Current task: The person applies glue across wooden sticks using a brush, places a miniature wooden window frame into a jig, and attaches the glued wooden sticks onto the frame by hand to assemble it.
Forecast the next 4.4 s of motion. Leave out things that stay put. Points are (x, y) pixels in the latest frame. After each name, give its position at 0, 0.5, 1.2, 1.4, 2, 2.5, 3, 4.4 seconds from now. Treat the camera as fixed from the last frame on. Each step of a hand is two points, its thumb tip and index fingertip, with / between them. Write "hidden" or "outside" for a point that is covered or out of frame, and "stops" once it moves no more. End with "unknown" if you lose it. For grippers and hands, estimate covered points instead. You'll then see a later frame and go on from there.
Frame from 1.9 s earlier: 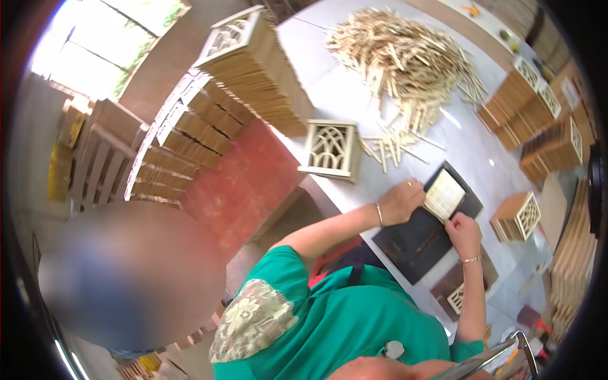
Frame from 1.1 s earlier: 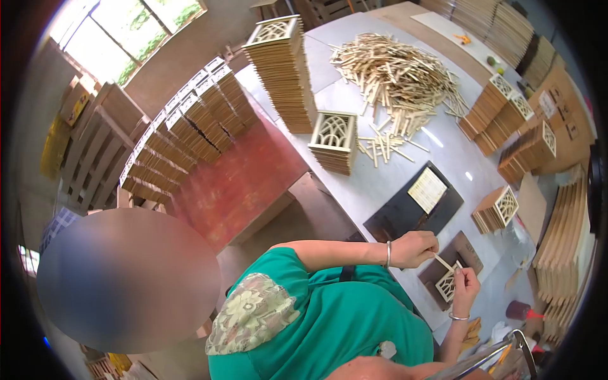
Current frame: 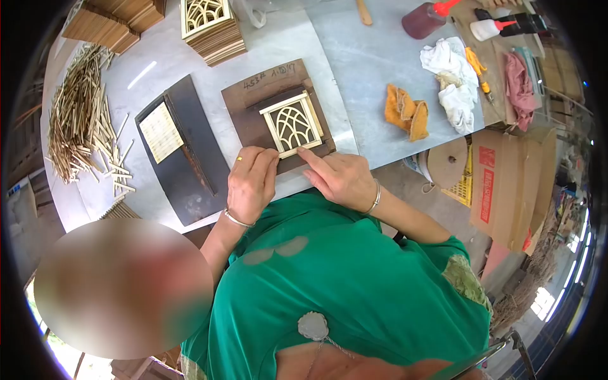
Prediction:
miniature wooden window frame: (292, 125) (292, 125) (292, 125) (292, 125) (294, 127) (293, 126) (196, 158) (91, 263)
thin wooden stick: (299, 149) (302, 149) (301, 148) (300, 148) (300, 150) (301, 150) (211, 191) hidden
left hand: (273, 159)/(274, 154) (281, 174)/(281, 155) (282, 169)/(285, 152) (262, 147)/(262, 140) (269, 140)/(261, 134) (273, 136)/(269, 138) (172, 183)/(167, 182) (138, 254)/(133, 254)
right hand: (309, 172)/(302, 150) (307, 170)/(304, 151) (320, 150)/(319, 140) (326, 139)/(323, 128) (321, 132)/(322, 124) (319, 127)/(320, 122) (218, 144)/(230, 145) (189, 39)/(176, 2)

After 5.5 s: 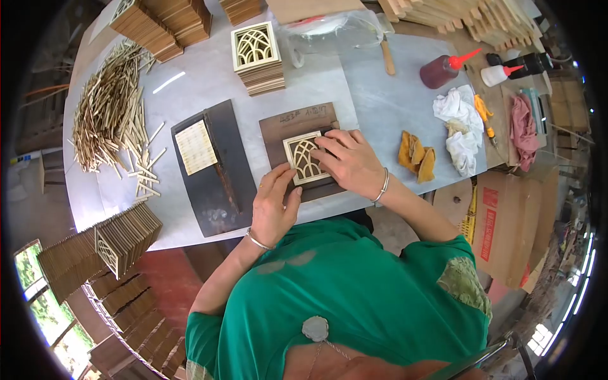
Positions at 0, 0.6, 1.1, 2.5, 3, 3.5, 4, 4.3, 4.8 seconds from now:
thin wooden stick: hidden hidden (199, 169) (305, 139) (307, 135) stops
left hand: (295, 190)/(293, 170) (300, 176)/(300, 170) (189, 180)/(183, 177) (283, 150)/(282, 145) (285, 143)/(286, 137) (285, 147)/(286, 143) (288, 145)/(289, 142) (289, 145)/(290, 141) (284, 161)/(282, 151)
right hand: (324, 166)/(316, 152) (329, 152)/(326, 143) (218, 154)/(230, 150) (334, 155)/(328, 142) (330, 152)/(320, 135) (334, 150)/(325, 133) (332, 177)/(331, 138) (329, 178)/(335, 135) (336, 177)/(337, 147)

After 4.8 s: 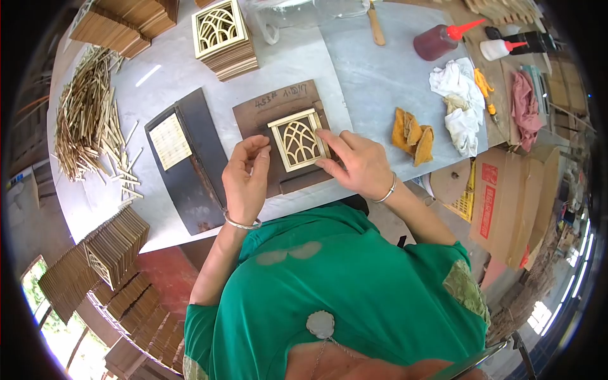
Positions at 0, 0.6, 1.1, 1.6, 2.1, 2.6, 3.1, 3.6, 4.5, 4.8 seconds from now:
thin wooden stick: hidden hidden hidden (174, 162) (171, 158) (278, 178) (306, 172) (312, 169) (304, 172) (307, 172)
left hand: (262, 150)/(260, 139) (267, 151)/(269, 141) (271, 161)/(274, 151) (165, 173)/(157, 171) (158, 174)/(155, 175) (251, 181)/(251, 182) (278, 177)/(276, 177) (293, 190)/(295, 175) stops
right hand: (322, 164)/(321, 130) (320, 158)/(314, 138) (316, 163)/(314, 153) (198, 146)/(213, 141) (188, 143)/(201, 138) (288, 208)/(274, 180) (306, 197)/(302, 173) (314, 192)/(312, 170) (313, 165)/(309, 143) (320, 174)/(311, 149)

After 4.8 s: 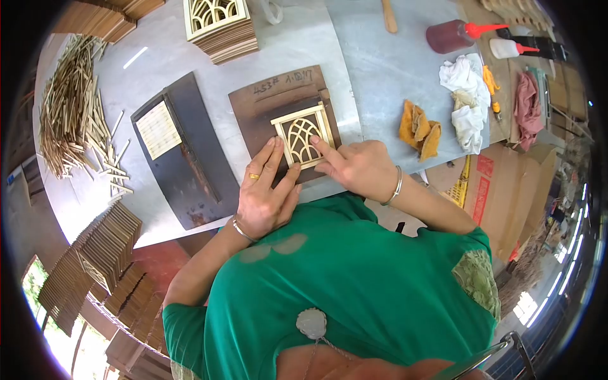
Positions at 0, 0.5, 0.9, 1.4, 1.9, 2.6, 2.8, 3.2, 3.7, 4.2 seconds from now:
miniature wooden window frame: (304, 139) (303, 136) (311, 142) (280, 148) (116, 274) (95, 270) stops
miniature wooden window frame: (216, 11) (216, 11) (216, 11) (216, 11) (216, 11) (216, 11) (216, 11) outside (248, 41) (287, 134)
thin wooden stick: (296, 114) (295, 114) (308, 118) (275, 120) (91, 260) (80, 263) (79, 266) hidden hidden hidden
thin wooden stick: (310, 164) (306, 160) (315, 163) (287, 173) (143, 285) (111, 276) (110, 279) hidden hidden hidden
left hand: (294, 185)/(296, 166) (273, 156)/(271, 142) (256, 135)/(255, 129) (244, 160)/(242, 159) (113, 286)/(110, 280) (94, 281)/(95, 277) (94, 290)/(95, 285) (135, 270)/(134, 269) (200, 204)/(198, 197) (270, 173)/(266, 155)
right hand: (323, 167)/(314, 141) (337, 169)/(338, 150) (335, 160)/(337, 149) (304, 140)/(314, 135) (105, 263)/(115, 250) (82, 260)/(91, 246) (81, 259)/(90, 243) (191, 31)/outside (271, 82)/(241, 23) (309, 159)/(292, 134)

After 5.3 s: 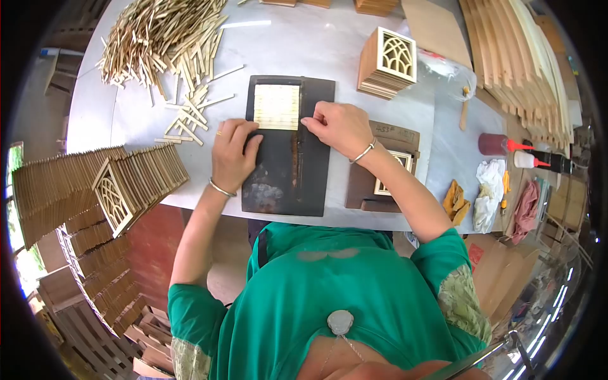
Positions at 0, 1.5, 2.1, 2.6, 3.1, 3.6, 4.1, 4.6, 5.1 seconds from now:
thin wooden stick: (277, 127) (400, 155) (394, 153) (399, 153) (398, 153) (398, 156) stops
left hand: (257, 136)/(255, 128) (375, 155)/(378, 151) (369, 155)/(373, 152) (375, 152)/(379, 152) (375, 174)/(375, 165) (374, 177)/(375, 167) (324, 165)/(326, 155) (255, 124)/(254, 118) (253, 137)/(252, 140)
right hand: (305, 121)/(322, 126) (416, 176)/(419, 167) (403, 174)/(407, 160) (409, 173)/(411, 159) (407, 191)/(405, 179) (407, 192)/(404, 182) (388, 164)/(391, 167) (297, 114)/(312, 116) (310, 112)/(318, 115)

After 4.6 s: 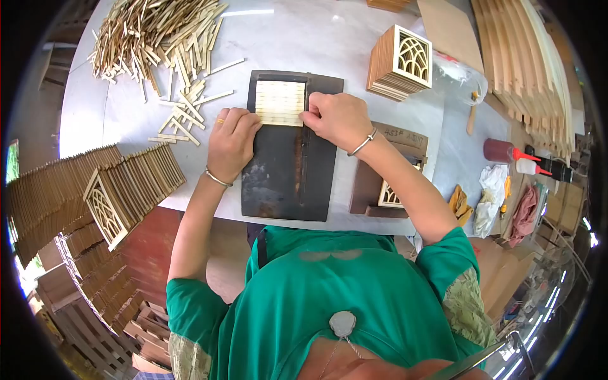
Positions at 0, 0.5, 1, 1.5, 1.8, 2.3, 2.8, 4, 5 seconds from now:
miniature wooden window frame: (397, 185) (397, 185) (397, 185) (397, 185) (397, 185) (397, 185) (397, 186) (390, 180) (381, 195)
thin wooden stick: (403, 165) (403, 165) (403, 165) (403, 165) (403, 165) (403, 165) (403, 166) (396, 160) (388, 173)
thin wooden stick: (280, 123) (282, 136) (392, 206) (395, 205) (398, 206) (398, 206) (396, 207) (390, 205) (381, 224)
left hand: (256, 124)/(256, 118) (254, 139)/(254, 142) (373, 198)/(373, 199) (374, 209)/(380, 203) (378, 216)/(388, 203) (377, 217)/(389, 203) (377, 188)/(374, 183) (378, 178)/(373, 175) (374, 202)/(369, 197)
right hand: (302, 114)/(318, 116) (316, 112)/(325, 115) (389, 226)/(396, 209) (389, 222)/(396, 204) (394, 221)/(401, 204) (402, 221)/(410, 208) (400, 222)/(404, 212) (408, 199)/(406, 191) (406, 209)/(404, 204)

